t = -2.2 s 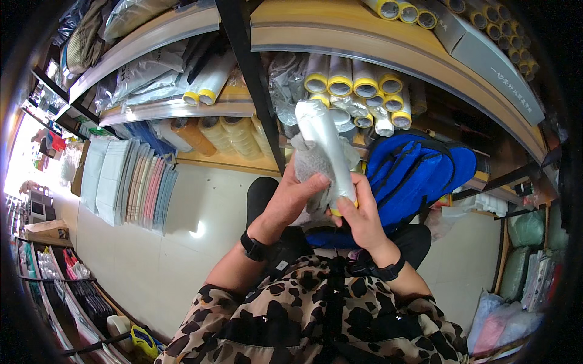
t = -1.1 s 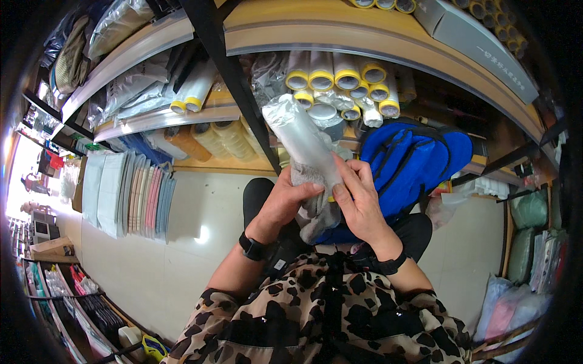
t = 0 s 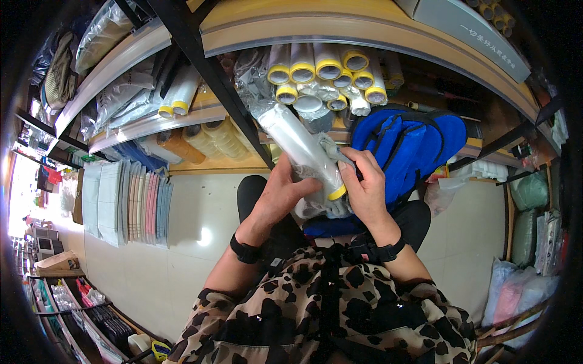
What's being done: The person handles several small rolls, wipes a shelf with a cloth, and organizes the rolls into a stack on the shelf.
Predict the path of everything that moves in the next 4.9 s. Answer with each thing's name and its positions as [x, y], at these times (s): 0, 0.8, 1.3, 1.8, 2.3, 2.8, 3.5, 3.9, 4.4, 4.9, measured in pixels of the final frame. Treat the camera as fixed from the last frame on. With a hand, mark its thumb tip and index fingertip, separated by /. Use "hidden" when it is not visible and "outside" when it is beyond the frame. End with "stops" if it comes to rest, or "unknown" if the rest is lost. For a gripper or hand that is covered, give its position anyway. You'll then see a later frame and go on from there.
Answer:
grey and blue cloth: [328, 177] [324, 174] [332, 184] [325, 184] [338, 179] [334, 181] [309, 197] [333, 198] [345, 197] [327, 156]
plastic film roll with yellow end: [302, 151] [291, 147] [290, 143] [302, 139] [295, 145] [296, 150] [256, 148] [171, 88] [177, 80] [171, 86]
left hand: [317, 185]/[309, 148] [309, 158]/[298, 135] [297, 149]/[309, 136] [309, 147]/[305, 135] [273, 132]/[311, 131] [284, 137]/[314, 137] [265, 161]/[246, 135] [180, 99]/[160, 88] [185, 88]/[167, 79] [311, 200]/[322, 153]
right hand: [346, 165]/[346, 150] [321, 187]/[332, 137] [340, 159]/[329, 147] [335, 167]/[325, 152] [357, 171]/[351, 147] [356, 167]/[348, 158] [319, 177]/[311, 168] [347, 177]/[341, 170] [361, 172]/[356, 166] [342, 144]/[331, 128]

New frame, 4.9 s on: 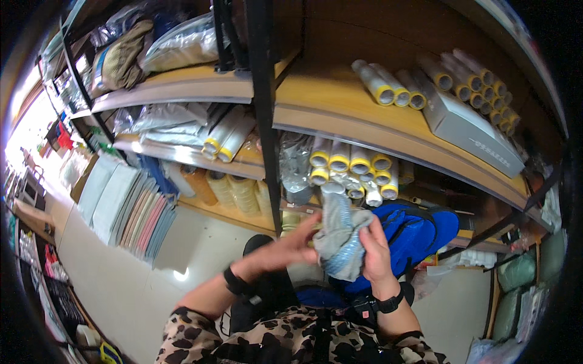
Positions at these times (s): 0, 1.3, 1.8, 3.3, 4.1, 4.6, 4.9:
grey and blue cloth: [341, 237] [298, 252] [314, 221] [323, 240] [341, 257] [356, 269] [347, 265]
plastic film roll with yellow end: [373, 82] [378, 71] [358, 224] [346, 236] [324, 234] [329, 238] [328, 239]
left hand: [324, 268]/[335, 233] [291, 245]/[300, 234] [336, 261]/[339, 235] [336, 245]/[342, 240] [333, 247]/[332, 226] [332, 251]/[335, 234] [338, 257]/[326, 218]
right hand: [355, 229]/[348, 215] [427, 100]/[411, 105] [342, 267]/[355, 231] [340, 268]/[337, 250] [351, 264]/[356, 236] [360, 257]/[361, 259] [349, 261]/[357, 253]

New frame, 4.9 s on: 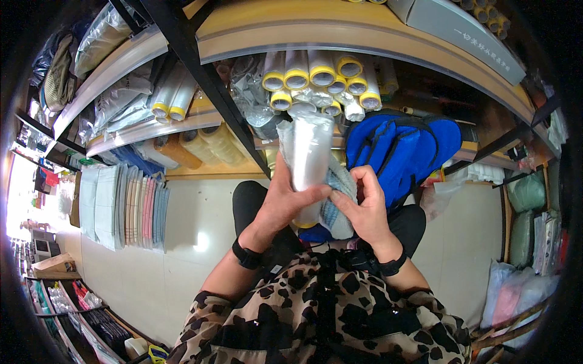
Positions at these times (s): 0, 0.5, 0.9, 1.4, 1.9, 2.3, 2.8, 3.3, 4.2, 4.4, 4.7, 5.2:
grey and blue cloth: [337, 196] [349, 196] [332, 188] [350, 193] [350, 170] [347, 179] [330, 197] [318, 198] [329, 196] [338, 200] [347, 201] [346, 200]
plastic film roll with yellow end: [310, 168] [304, 172] [323, 161] [335, 164] [333, 152] [338, 151] [314, 151] [277, 145] [190, 127] [185, 92] [198, 72] [203, 72]
left hand: [322, 188]/[301, 144] [316, 188]/[304, 147] [337, 189]/[306, 141] [346, 190]/[316, 140] [328, 166]/[327, 147] [328, 165]/[312, 144] [315, 152]/[307, 131] [280, 144]/[283, 131] [201, 131]/[184, 118] [198, 107]/[179, 95] [207, 87]/[194, 75] [215, 92]/[202, 78]
right hand: [338, 190]/[348, 180] [368, 178]/[364, 176] [331, 188]/[343, 163] [348, 166]/[341, 145] [352, 164]/[355, 140] [349, 166]/[349, 142] [327, 183]/[328, 158] [319, 190]/[321, 160] [339, 182]/[337, 164] [350, 183]/[348, 166] [359, 182]/[356, 166] [356, 182]/[354, 166]

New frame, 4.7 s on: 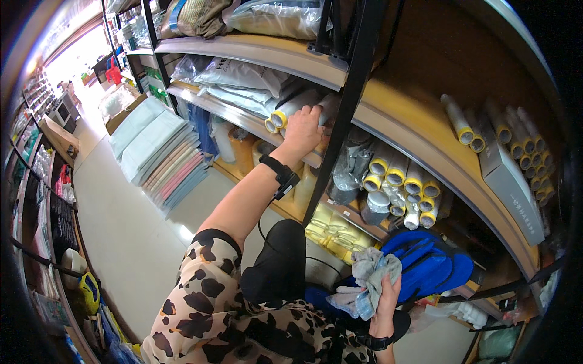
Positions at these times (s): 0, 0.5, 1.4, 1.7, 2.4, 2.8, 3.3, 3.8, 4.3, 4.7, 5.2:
grey and blue cloth: [367, 282] [368, 281] [361, 247] [346, 242] [333, 236] [363, 220] [362, 224] [356, 232] [361, 248] [359, 251] [356, 240]
plastic film roll with yellow end: [323, 112] [324, 113] [317, 126] stops
plastic film roll with yellow end: [457, 118] [457, 118] [457, 118] [459, 118] [463, 116] [389, 227] [362, 255] [360, 267] [371, 253] [373, 241] [371, 232]
left hand: [322, 129]/[318, 111] [323, 136]/[319, 117] [351, 236]/[362, 229] [339, 239]/[352, 228] [321, 231]/[337, 212] [350, 248]/[361, 217] [368, 224]/[370, 195] [355, 215]/[365, 210] [366, 249]/[375, 238] [374, 264]/[376, 245] [379, 248]/[378, 234]
right hand: [386, 273]/[389, 260] [384, 272]/[388, 259] [411, 235]/[414, 213] [468, 125]/[473, 120] [487, 144]/[477, 138] [376, 275]/[397, 237] [348, 295]/[373, 252] [374, 300]/[356, 264] [391, 274]/[357, 265] [375, 265]/[374, 261] [361, 270]/[389, 242]

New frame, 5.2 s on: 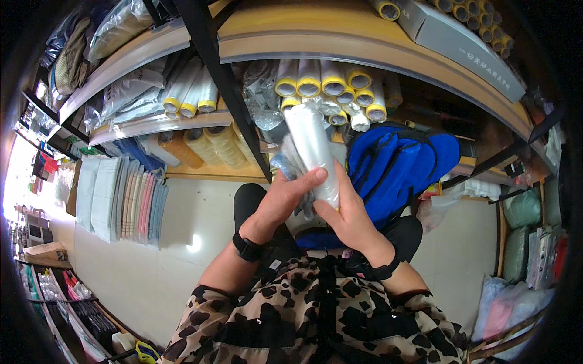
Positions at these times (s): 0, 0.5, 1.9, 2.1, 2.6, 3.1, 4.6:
grey and blue cloth: [296, 175] [333, 184] [336, 175] [324, 178] [353, 179] [360, 178] [317, 188]
plastic film roll with yellow end: [313, 157] [311, 161] [321, 151] [338, 148] [312, 157] [316, 168] [349, 176]
left hand: [322, 172]/[321, 156] [310, 176]/[320, 165] [318, 160]/[325, 160] [334, 165]/[333, 165] [297, 140]/[326, 141] [294, 148]/[327, 150] [324, 176]/[327, 171]
right hand: [319, 203]/[336, 158] [349, 192]/[351, 165] [338, 175]/[341, 154] [349, 171]/[356, 159] [356, 195]/[354, 162] [371, 181]/[358, 155] [349, 184]/[344, 166]

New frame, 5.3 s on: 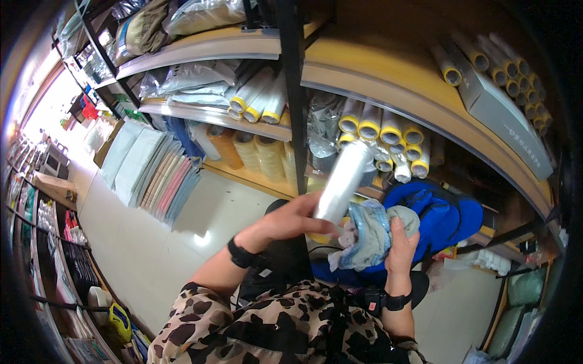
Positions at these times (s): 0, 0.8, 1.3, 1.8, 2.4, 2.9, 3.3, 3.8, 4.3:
grey and blue cloth: [372, 235] [388, 248] [388, 245] [392, 230] [367, 242] [391, 221] [414, 208] [444, 139] [447, 64]
plastic film roll with yellow end: [341, 187] [272, 88] [274, 84] [270, 87] [270, 87] [270, 87] [270, 87] [270, 87] hidden
left hand: [321, 224]/[328, 192] [281, 98]/[265, 83] [275, 107]/[265, 85] [329, 216]/[341, 175] [346, 234]/[353, 224] [395, 223]/[406, 194] [403, 219]/[407, 181] [439, 129]/[425, 103] [450, 67]/[432, 70]
right hand: [399, 222]/[397, 215] [412, 231]/[411, 226] [408, 229]/[406, 224] [398, 223]/[392, 213] [411, 233]/[401, 224] [437, 248]/[422, 214] [449, 205]/[422, 188] [466, 137]/[433, 136] [464, 47]/[436, 46]

